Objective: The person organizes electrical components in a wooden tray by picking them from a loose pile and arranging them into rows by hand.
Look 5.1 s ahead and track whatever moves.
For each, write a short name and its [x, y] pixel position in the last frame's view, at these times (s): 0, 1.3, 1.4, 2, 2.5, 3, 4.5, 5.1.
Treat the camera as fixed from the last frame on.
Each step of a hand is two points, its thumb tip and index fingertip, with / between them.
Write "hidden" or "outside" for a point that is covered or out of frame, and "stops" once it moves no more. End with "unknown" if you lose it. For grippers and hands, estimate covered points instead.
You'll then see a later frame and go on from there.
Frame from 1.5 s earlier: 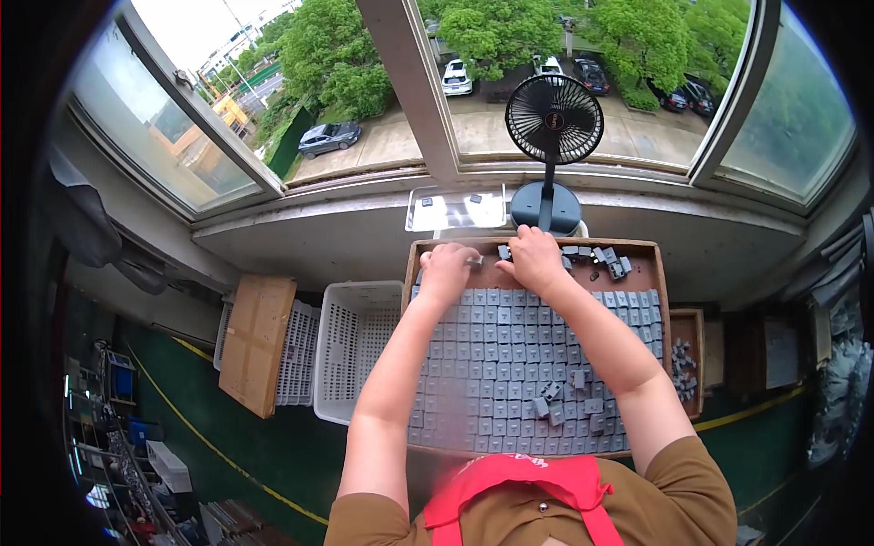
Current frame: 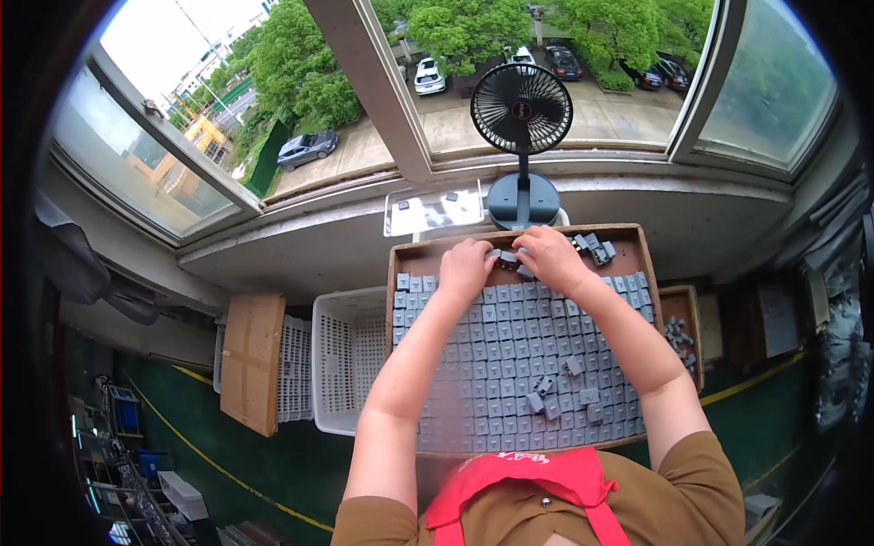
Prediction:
small grey electrical component: [493, 254] [486, 273] [473, 276] [466, 278] hidden hidden hidden hidden
small grey electrical component: [509, 258] [511, 270] [507, 275] [490, 275] hidden hidden hidden hidden
small grey electrical component: hidden hidden hidden [518, 247] [518, 265] [497, 275] hidden hidden
small grey electrical component: hidden hidden hidden hidden [537, 263] [514, 275] hidden hidden
small grey electrical component: hidden hidden hidden hidden hidden [551, 240] [552, 251] [547, 264]
left hand: [492, 259]/[488, 248] [486, 274]/[481, 268] [478, 275]/[472, 269] [472, 277]/[466, 263] [517, 277]/[512, 255] [500, 275]/[499, 265] [550, 260]/[542, 246] [552, 271]/[538, 258]
right hand: [519, 255]/[517, 246] [522, 271]/[520, 263] [515, 272]/[511, 267] [520, 249]/[515, 243] [541, 270]/[542, 257] [527, 271]/[521, 262] [576, 262]/[579, 245] [748, 517]/[793, 509]

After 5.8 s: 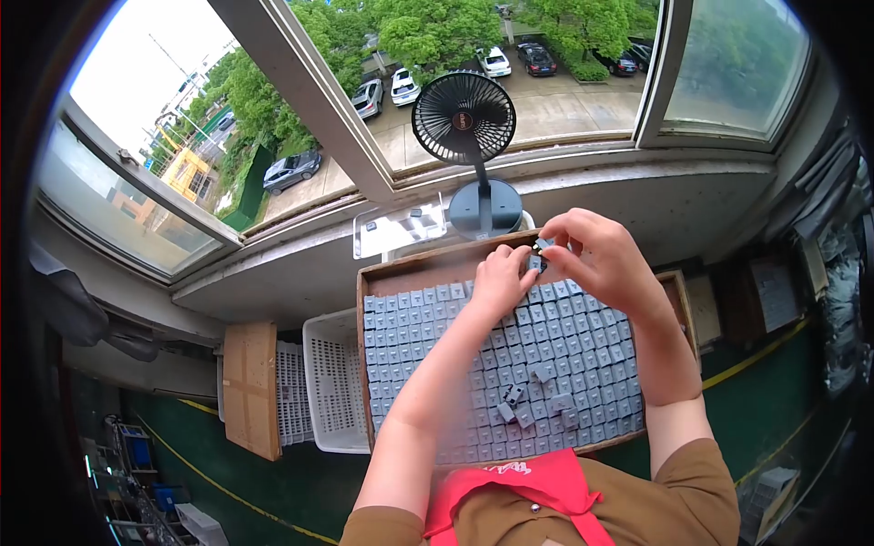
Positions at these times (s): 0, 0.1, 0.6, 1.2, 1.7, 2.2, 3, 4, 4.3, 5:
small grey electrical component: [535, 262] [534, 263] [503, 278] [490, 282] hidden hidden hidden hidden hidden hidden
small grey electrical component: [544, 244] [544, 244] [536, 260] [503, 279] hidden hidden hidden hidden hidden hidden
small grey electrical component: hidden hidden hidden [565, 257] [553, 259] [561, 264] [556, 271] [542, 272] [542, 272] hidden
left hand: [532, 273]/[524, 253] [534, 270]/[523, 256] [507, 281]/[502, 267] [494, 283]/[487, 272] [527, 274]/[528, 250] [527, 269]/[519, 262] [539, 272]/[537, 261] [513, 282]/[509, 265] [516, 281]/[511, 264] [544, 275]/[536, 264]
right hand: [553, 259]/[557, 246] [546, 237]/[556, 232] [539, 267]/[540, 252] [506, 284]/[505, 269] [555, 270]/[548, 248] [563, 269]/[567, 256] [557, 266]/[561, 257] [512, 427]/[491, 400] [513, 421]/[499, 404] [570, 261]/[568, 234]

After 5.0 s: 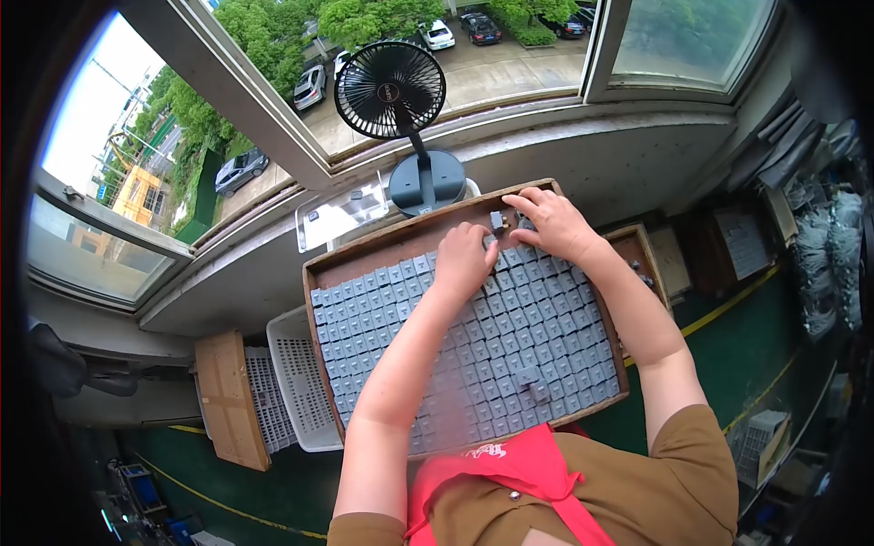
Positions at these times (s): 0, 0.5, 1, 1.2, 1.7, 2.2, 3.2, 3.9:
small grey electrical component: hidden hidden [519, 210] [520, 207] [532, 220] [529, 232] hidden hidden
left hand: [494, 245]/[484, 235] [502, 229]/[491, 207] [524, 238]/[509, 224] [522, 238]/[508, 227] [537, 230]/[527, 214] [532, 238]/[523, 223] [544, 235]/[532, 220] [541, 231]/[531, 218]
right hand: [519, 227]/[514, 200] [533, 230]/[536, 220] [530, 213]/[525, 202] [525, 208]/[524, 199] [555, 223]/[549, 215] [554, 222]/[553, 217] [566, 216]/[552, 206] [550, 398]/[552, 389]

